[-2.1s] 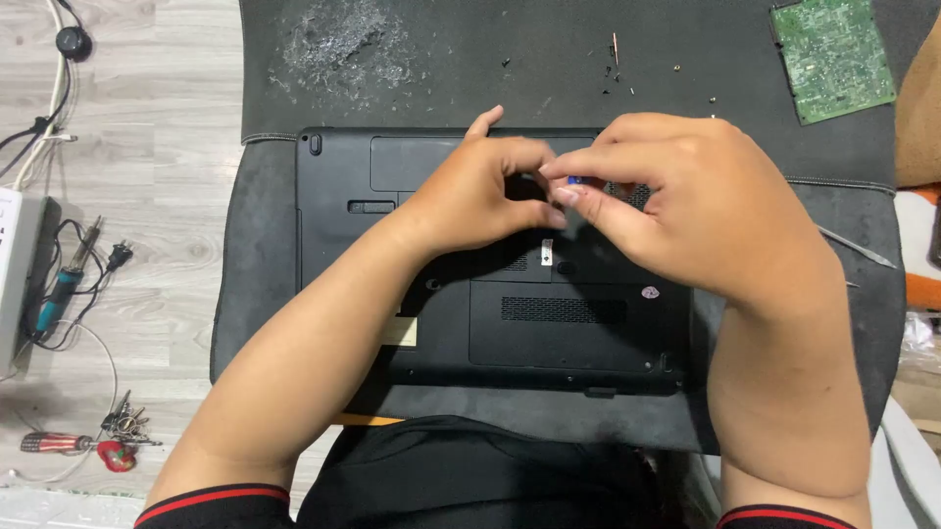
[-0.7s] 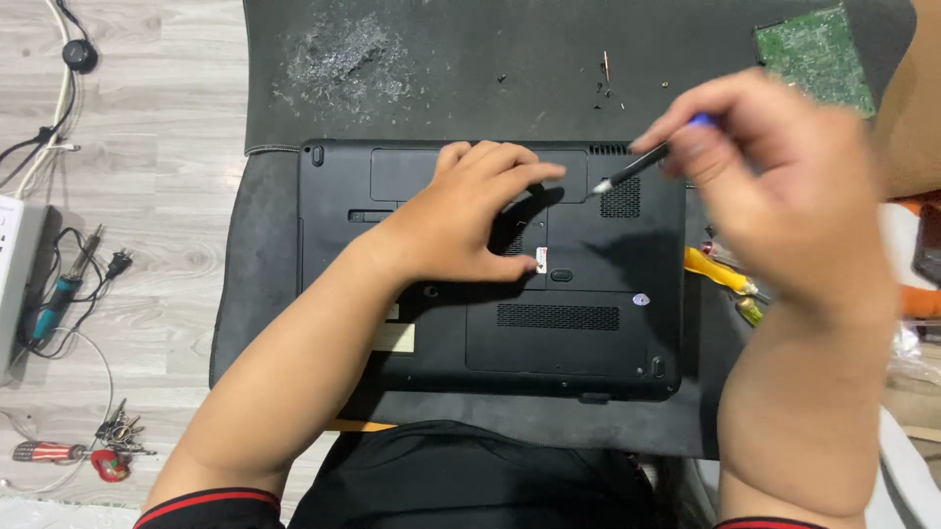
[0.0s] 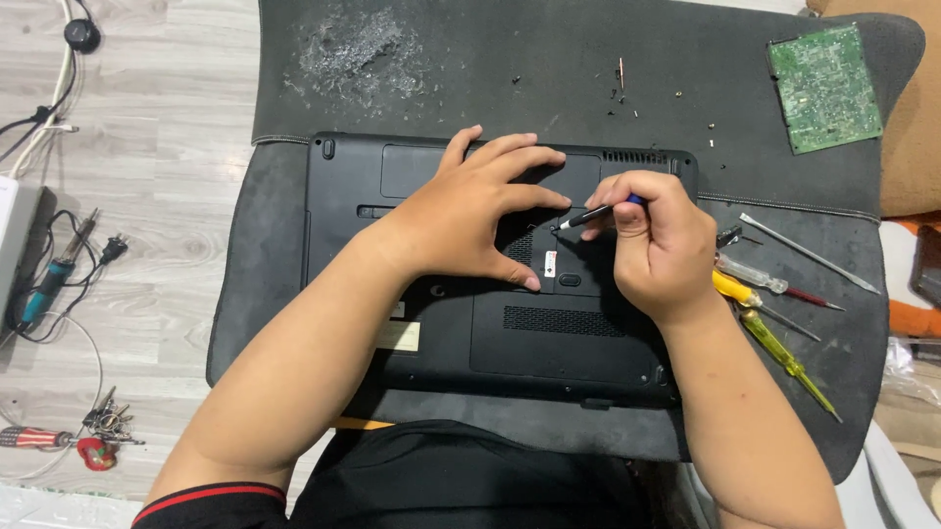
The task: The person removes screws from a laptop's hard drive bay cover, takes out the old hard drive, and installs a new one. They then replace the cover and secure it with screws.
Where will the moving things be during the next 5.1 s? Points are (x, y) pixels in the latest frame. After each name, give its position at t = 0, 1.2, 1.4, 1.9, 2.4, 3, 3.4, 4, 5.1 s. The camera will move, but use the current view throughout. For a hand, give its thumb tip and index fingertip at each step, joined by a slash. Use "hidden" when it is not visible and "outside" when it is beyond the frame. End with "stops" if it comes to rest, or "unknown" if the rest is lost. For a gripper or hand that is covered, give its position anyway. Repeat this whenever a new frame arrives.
black precision screwdriver with blue cap: (594, 215) (564, 211) (564, 208) (566, 202) stops
left hand: (535, 293)/(568, 206) (568, 213)/(567, 229) (595, 245)/(581, 195) (586, 235)/(561, 190) (584, 231)/(536, 207) (564, 217)/(572, 226) (582, 244)/(563, 224) (568, 212)/(576, 227) (586, 230)/(543, 210)
right hand: (625, 198)/(613, 200) (607, 207)/(550, 197) (622, 219)/(550, 199) (618, 189)/(555, 191) (595, 187)/(574, 198) (576, 181)/(565, 182) (568, 193)/(568, 217) (580, 181)/(570, 179) (582, 182)/(576, 187)

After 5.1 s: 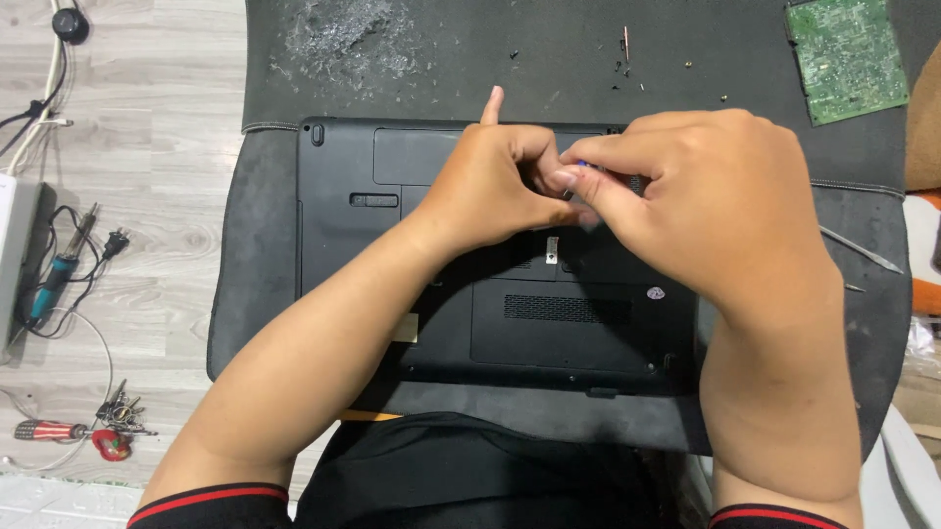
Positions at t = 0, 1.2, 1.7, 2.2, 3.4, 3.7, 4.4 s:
left hand: (590, 216)/(543, 196) (574, 209)/(571, 211) (579, 199)/(578, 216) (575, 212)/(572, 217) (592, 216)/(541, 190) (577, 195)/(574, 210) (586, 225)/(577, 196)
right hand: (583, 166)/(577, 171) (581, 180)/(566, 181) (582, 178)/(556, 171) (570, 188)/(554, 182) (587, 172)/(573, 172) (579, 182)/(569, 186) (572, 181)/(566, 205)

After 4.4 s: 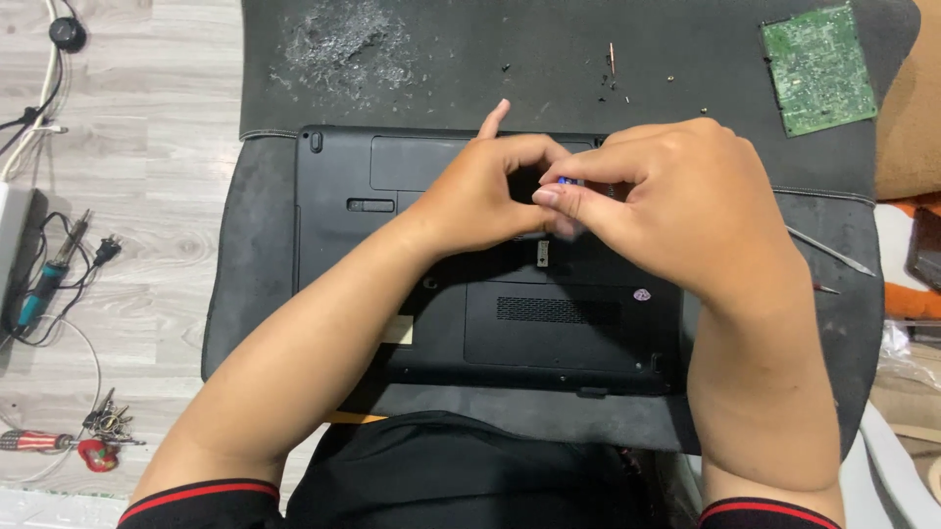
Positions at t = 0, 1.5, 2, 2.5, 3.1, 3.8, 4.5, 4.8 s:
left hand: (575, 227)/(566, 199) (563, 196)/(577, 193) (558, 190)/(576, 152) (563, 226)/(575, 193) (562, 198)/(593, 139) (561, 212)/(561, 212) (575, 224)/(541, 200) (575, 226)/(575, 192)
right hand: (561, 184)/(556, 207) (568, 177)/(562, 179) (580, 171)/(576, 160) (585, 194)/(539, 182) (565, 184)/(554, 171) (567, 182)/(559, 178) (573, 192)/(548, 196) (553, 181)/(541, 162)

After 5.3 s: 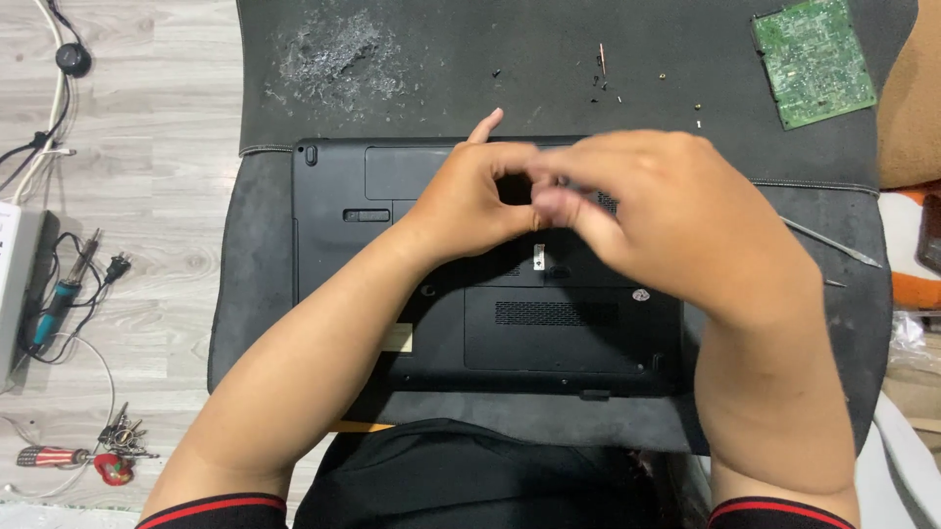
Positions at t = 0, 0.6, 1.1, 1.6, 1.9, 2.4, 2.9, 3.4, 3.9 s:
black precision screwdriver with blue cap: (553, 194) (558, 205) (552, 204) (551, 209) (555, 211) (554, 213) (556, 213) (550, 208) (556, 205)
left hand: (561, 211)/(536, 202) (551, 216)/(527, 209) (548, 208)/(557, 227) (555, 218)/(561, 203) (558, 216)/(526, 213) (553, 218)/(549, 227) (553, 217)/(567, 206) (560, 231)/(543, 208) (565, 228)/(550, 199)
right hand: (558, 199)/(524, 174) (534, 218)/(515, 186) (597, 198)/(526, 191) (568, 199)/(505, 167) (551, 221)/(522, 205) (581, 198)/(524, 204) (604, 200)/(539, 188) (548, 184)/(503, 171) (550, 185)/(545, 179)

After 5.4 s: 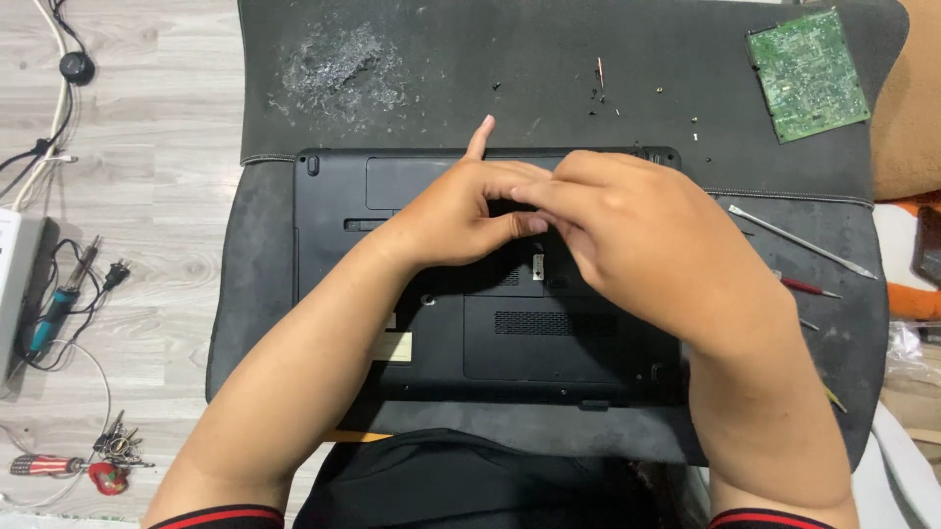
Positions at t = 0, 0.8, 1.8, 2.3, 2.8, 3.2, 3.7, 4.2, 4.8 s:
black precision screwdriver with blue cap: hidden hidden (548, 211) (562, 205) (620, 194) (593, 233) (568, 252) (559, 263) (545, 274)
left hand: (548, 224)/(561, 220) (553, 226)/(515, 229) (548, 224)/(550, 226) (514, 338)/(553, 198) (509, 301)/(563, 188) (514, 310)/(550, 191) (512, 303)/(561, 200) (509, 305)/(557, 199) (519, 293)/(560, 210)
right hand: (573, 219)/(504, 184) (556, 222)/(526, 222) (577, 209)/(529, 200) (566, 208)/(544, 183) (626, 176)/(611, 164) (601, 215)/(598, 196) (587, 240)/(579, 234) (580, 250)/(562, 247) (575, 262)/(538, 266)

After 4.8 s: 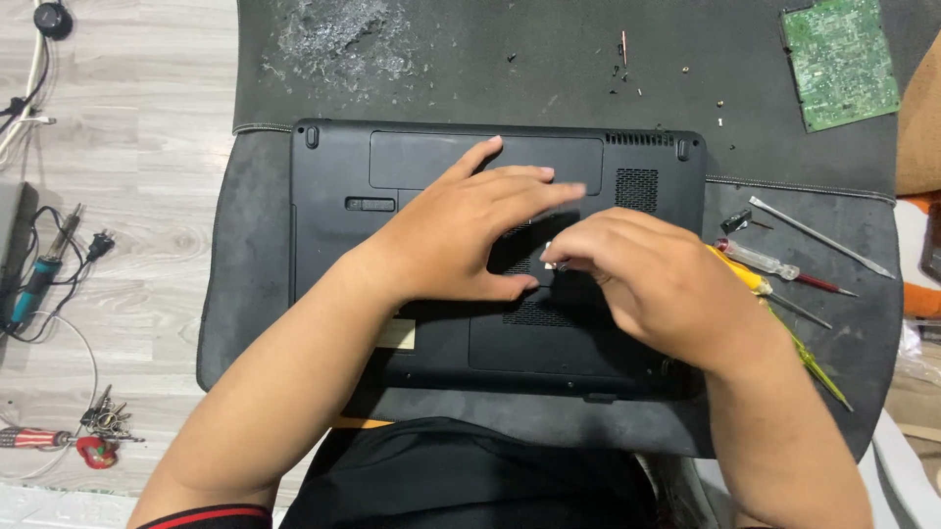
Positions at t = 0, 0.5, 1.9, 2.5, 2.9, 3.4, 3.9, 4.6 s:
black precision screwdriver with blue cap: (563, 263) (580, 253) hidden hidden hidden (595, 265) (727, 294) (666, 265)
black vented laptop cover with white sticker: (507, 253) (507, 253) (507, 253) (507, 253) (507, 253) (507, 253) (519, 235) (514, 241)
left hand: (531, 281)/(580, 194) (563, 262)/(585, 257) (563, 249)/(578, 265) (558, 247)/(590, 245) (581, 267)/(575, 230) (539, 300)/(589, 167) (527, 283)/(569, 139) (515, 285)/(559, 180)
right hand: (596, 251)/(556, 254) (568, 270)/(542, 192) (615, 258)/(567, 253) (596, 260)/(558, 257) (577, 258)/(575, 256) (641, 258)/(618, 261) (813, 305)/(791, 264) (636, 192)/(616, 185)

